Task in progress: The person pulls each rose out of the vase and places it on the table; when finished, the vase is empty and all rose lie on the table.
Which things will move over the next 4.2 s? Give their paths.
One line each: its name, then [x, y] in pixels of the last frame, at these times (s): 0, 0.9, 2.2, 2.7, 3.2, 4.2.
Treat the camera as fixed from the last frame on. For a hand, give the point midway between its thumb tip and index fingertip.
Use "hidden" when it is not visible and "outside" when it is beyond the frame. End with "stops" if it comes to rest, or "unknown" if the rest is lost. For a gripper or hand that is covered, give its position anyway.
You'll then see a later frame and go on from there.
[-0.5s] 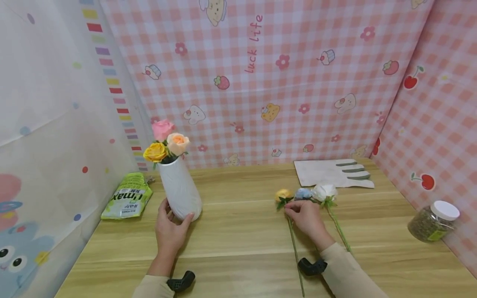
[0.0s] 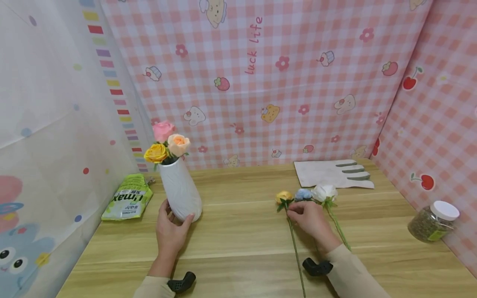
peach rose: [178, 145] [178, 145] [178, 145] [178, 143] [180, 133] [178, 139]
right hand: [284, 208] [285, 213] [189, 160] [174, 151] [174, 142] [175, 151]

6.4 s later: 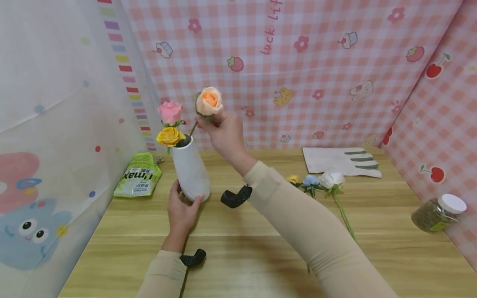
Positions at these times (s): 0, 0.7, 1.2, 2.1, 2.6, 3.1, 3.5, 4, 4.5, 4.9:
peach rose: [209, 102] [297, 87] [317, 132] [279, 163] [268, 168] [274, 172] [275, 181] stops
right hand: [198, 118] [265, 100] [297, 150] [278, 180] [271, 187] [275, 192] [275, 196] [274, 200] stops

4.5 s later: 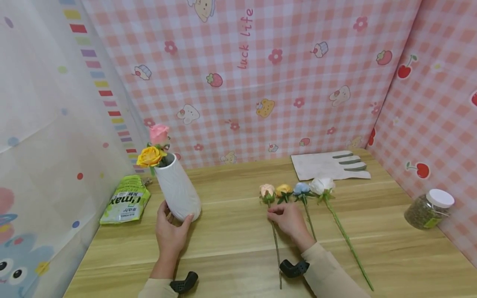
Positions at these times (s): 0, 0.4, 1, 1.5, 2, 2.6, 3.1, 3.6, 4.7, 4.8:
pink rose: [160, 134] [160, 134] [160, 134] [160, 134] [160, 134] [161, 136] [164, 135] [173, 129] [185, 122] [184, 122]
right hand: [265, 210] [265, 210] [276, 190] [235, 161] [175, 150] [165, 153] [166, 150] [169, 146] [175, 140] [174, 138]

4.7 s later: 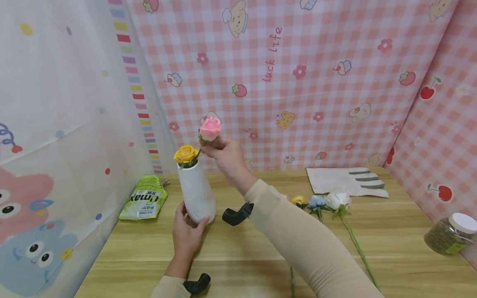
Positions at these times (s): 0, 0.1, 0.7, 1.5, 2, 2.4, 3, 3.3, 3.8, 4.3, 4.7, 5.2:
pink rose: [210, 127] [210, 127] [217, 128] [265, 109] [318, 114] [319, 132] [276, 164] [268, 175] [265, 190] [265, 197] [264, 201] [265, 202]
right hand: [201, 143] [201, 141] [206, 141] [244, 122] [289, 123] [297, 148] [271, 180] [267, 190] [265, 203] [264, 210] [262, 213] [262, 215]

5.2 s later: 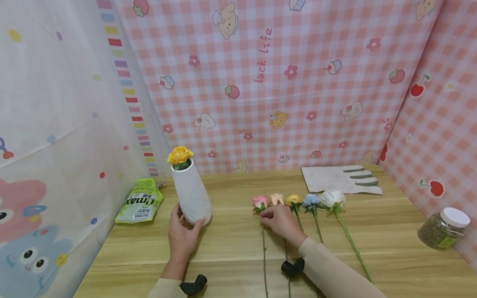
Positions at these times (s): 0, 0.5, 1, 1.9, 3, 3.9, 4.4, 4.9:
large golden yellow rose: [180, 155] [180, 155] [180, 155] [180, 155] [176, 146] [189, 148] [192, 141] [194, 135]
right hand: [258, 214] [260, 211] [264, 177] [194, 161] [176, 152] [188, 161] [189, 155] [190, 148]

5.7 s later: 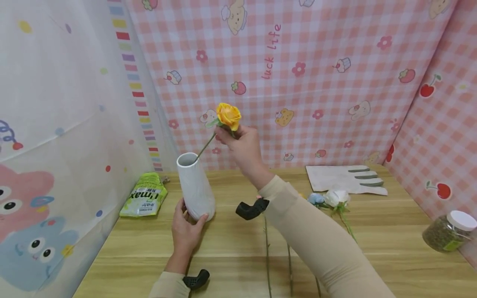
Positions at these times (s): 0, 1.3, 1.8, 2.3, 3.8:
large golden yellow rose: [228, 116] [261, 176] [251, 187] [249, 198] [248, 199]
right hand: [217, 128] [256, 189] [249, 199] [246, 208] [244, 208]

